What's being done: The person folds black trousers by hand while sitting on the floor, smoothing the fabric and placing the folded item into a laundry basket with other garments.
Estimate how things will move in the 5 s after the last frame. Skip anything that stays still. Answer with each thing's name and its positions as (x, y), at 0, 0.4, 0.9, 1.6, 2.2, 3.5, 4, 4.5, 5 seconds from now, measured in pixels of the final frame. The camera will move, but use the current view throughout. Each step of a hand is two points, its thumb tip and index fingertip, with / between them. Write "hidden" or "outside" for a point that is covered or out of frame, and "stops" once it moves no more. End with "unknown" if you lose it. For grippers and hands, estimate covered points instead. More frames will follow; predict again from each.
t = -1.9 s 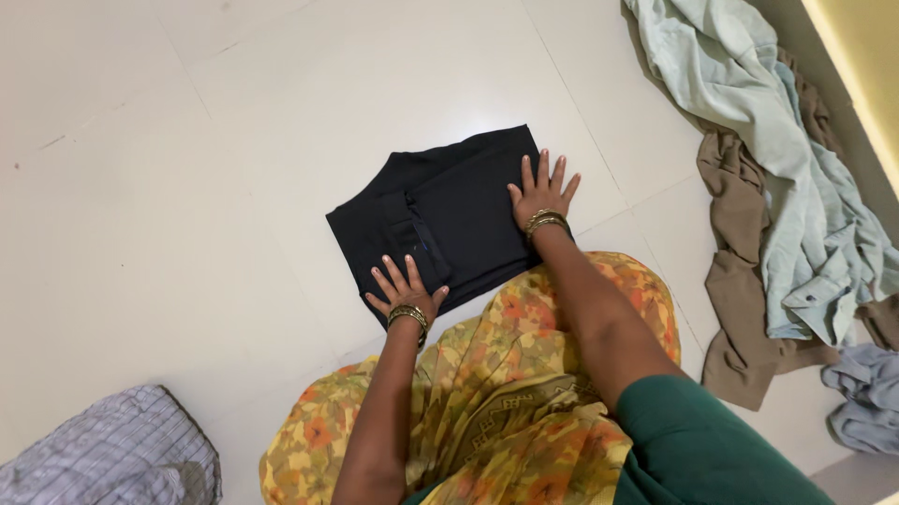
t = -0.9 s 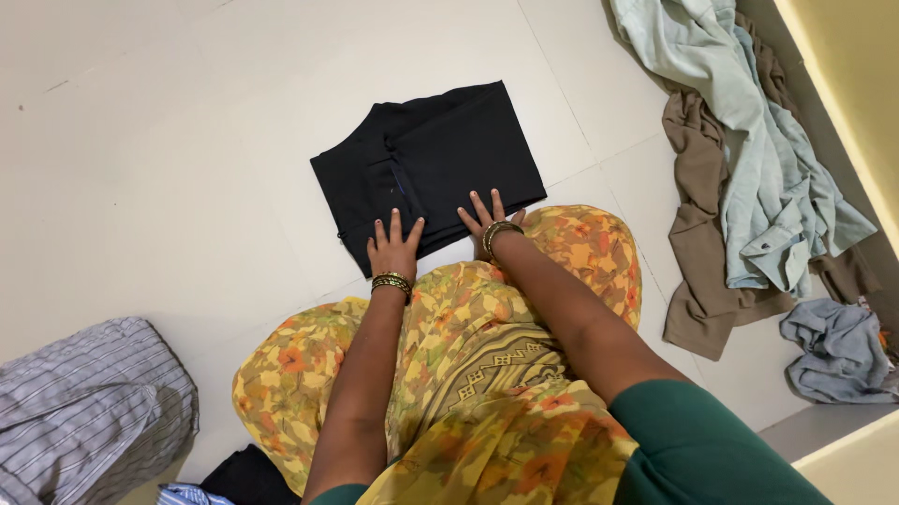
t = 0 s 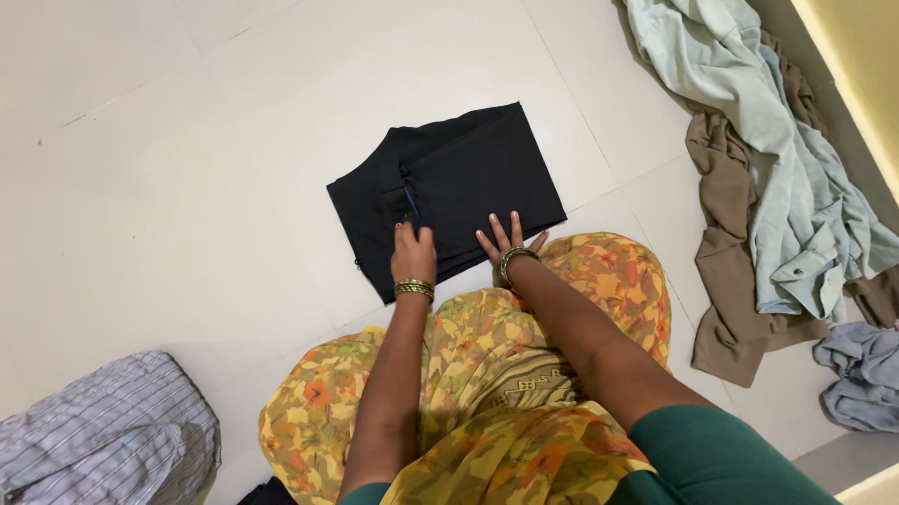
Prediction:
black trousers: (445, 194) (444, 198) (432, 206) (446, 204) (437, 215) (419, 232) (440, 218) (433, 222) (429, 235)
left hand: (431, 242)/(424, 235) (355, 243)/(343, 246) (340, 259)/(329, 263) (422, 273)/(407, 249) (440, 279)/(431, 258) (419, 286)/(404, 259) (440, 270)/(432, 261) (386, 257)/(381, 257) (398, 281)/(370, 260)
right hand: (505, 273)/(477, 232) (509, 273)/(476, 232) (508, 280)/(476, 239) (542, 201)/(571, 180) (490, 209)/(491, 196) (451, 312)/(437, 286) (472, 253)/(466, 234) (486, 246)/(480, 245) (489, 257)/(482, 251)

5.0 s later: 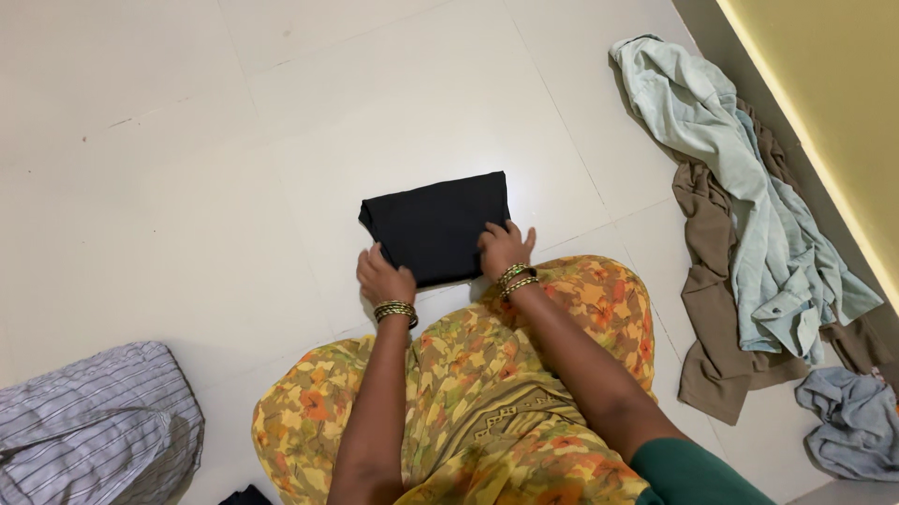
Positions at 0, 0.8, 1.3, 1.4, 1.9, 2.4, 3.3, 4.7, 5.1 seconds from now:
black trousers: (435, 229) (441, 204) (441, 202) (439, 206) (433, 220) (434, 208) (439, 227) (467, 207) (479, 221)
striped laundry bag with white lining: (95, 424) (95, 424) (95, 424) (95, 424) (95, 424) (95, 424) (95, 424) (95, 424) (76, 429)
left hand: (403, 270)/(379, 248) (433, 214)/(417, 187) (435, 205)/(412, 185) (435, 211)/(416, 189) (405, 190)/(388, 171) (435, 222)/(428, 194) (408, 242)/(373, 233) (213, 363)/(162, 366) (126, 437)/(112, 450)
right hand: (489, 253)/(483, 248) (429, 200)/(436, 176) (451, 207)/(458, 180) (449, 219)/(453, 192) (445, 230)/(447, 202) (436, 216)/(438, 195) (489, 220)/(503, 200) (484, 222)/(497, 196) (505, 211)/(501, 198)

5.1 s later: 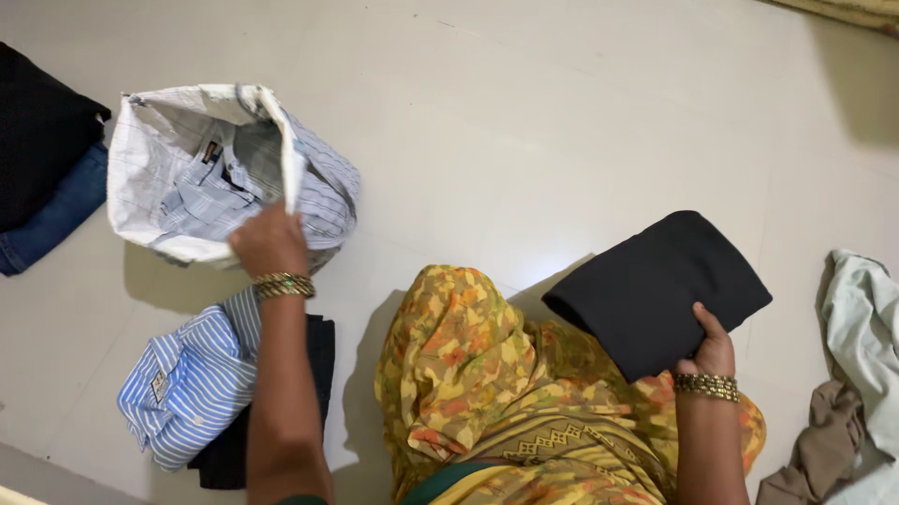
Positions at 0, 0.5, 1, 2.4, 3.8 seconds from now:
black trousers: (657, 292) (577, 259) (344, 275) (332, 239) (328, 225)
striped laundry bag with white lining: (228, 177) (290, 218) (222, 195) (222, 195) (331, 219)
left hand: (298, 214)/(284, 214) (385, 280)/(383, 270) (95, 327)/(208, 270) (321, 222)/(306, 200) (346, 310)/(361, 257)
right hand: (696, 303)/(689, 291) (637, 266)/(609, 252) (429, 236)/(402, 250) (367, 253)/(388, 215) (363, 309)/(366, 308)

